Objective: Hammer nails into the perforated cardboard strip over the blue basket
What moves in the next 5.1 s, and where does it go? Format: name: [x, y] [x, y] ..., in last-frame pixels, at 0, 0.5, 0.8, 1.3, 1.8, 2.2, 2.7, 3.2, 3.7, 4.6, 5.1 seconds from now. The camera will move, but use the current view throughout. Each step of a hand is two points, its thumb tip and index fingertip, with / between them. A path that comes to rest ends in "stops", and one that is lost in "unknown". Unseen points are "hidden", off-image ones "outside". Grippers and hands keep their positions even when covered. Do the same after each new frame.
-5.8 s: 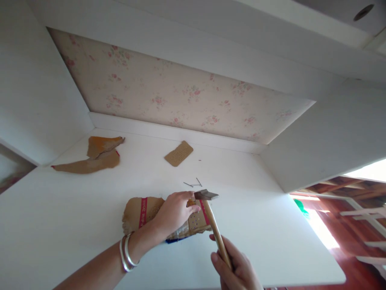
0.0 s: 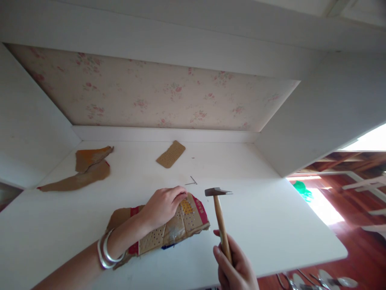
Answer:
wooden-handled hammer: [220, 215] [218, 215] [217, 216] [216, 216] [215, 216] [218, 214] [219, 213] [217, 213] [219, 214] [220, 216] [212, 220]
perforated cardboard strip with red bands: [161, 229] [161, 229] [161, 229] [161, 229] [161, 229] [160, 233] [161, 235] [161, 233] [162, 235] [162, 236] [157, 236]
left hand: [186, 194]/[188, 197] [182, 194]/[185, 197] [181, 196]/[184, 198] [179, 200]/[183, 200] [180, 200]/[183, 201] [180, 201]/[183, 201] [185, 202]/[187, 203] [186, 203]/[190, 205] [187, 203]/[191, 206] [181, 203]/[185, 205] [178, 208]/[183, 210]
right hand: [217, 244]/[213, 234] [214, 242]/[210, 232] [214, 239]/[209, 231] [213, 240]/[208, 232] [212, 238]/[209, 233] [210, 227]/[208, 230] [210, 230]/[212, 228] [209, 231]/[210, 226] [211, 232]/[212, 228] [211, 236]/[212, 230] [203, 242]/[205, 236]

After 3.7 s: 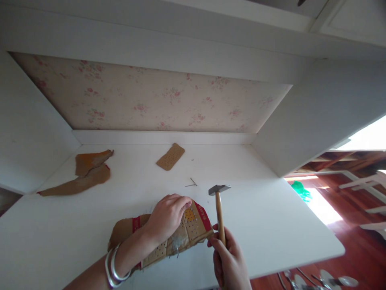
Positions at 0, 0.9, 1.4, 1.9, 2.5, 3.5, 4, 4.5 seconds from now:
wooden-handled hammer: [220, 214] [221, 216] [213, 221] [214, 220] [215, 221] [216, 219] [207, 219] [214, 216]
perforated cardboard strip with red bands: [165, 235] [165, 237] [160, 237] [160, 236] [161, 236] [156, 238] [142, 236] [153, 222]
thin metal nail: hidden hidden hidden hidden hidden [127, 239] [122, 229] [115, 217]
left hand: [188, 204]/[192, 206] [182, 204]/[186, 206] [179, 209]/[185, 210] [183, 210]/[188, 211] [185, 212]/[187, 216] [117, 237]/[120, 232] unknown
right hand: [212, 232]/[213, 228] [212, 236]/[213, 230] [205, 242]/[207, 237] [205, 242]/[208, 237] [207, 242]/[209, 235] [206, 227]/[209, 224] [196, 226]/[201, 223] [203, 222]/[206, 220]

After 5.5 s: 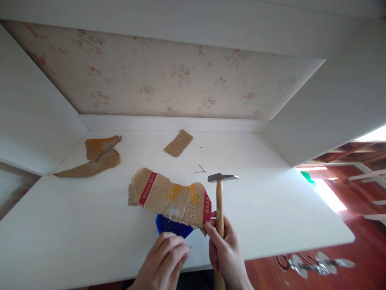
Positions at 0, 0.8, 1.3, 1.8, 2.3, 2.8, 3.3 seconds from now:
wooden-handled hammer: [220, 209] [228, 202] [216, 205] [206, 205] stops
perforated cardboard strip with red bands: [171, 200] [167, 200] [157, 217] [157, 222] [152, 220] stops
right hand: [208, 219]/[210, 222] [220, 215]/[219, 209] [210, 222]/[210, 215] [201, 221]/[201, 215] [200, 214]/[202, 214] stops

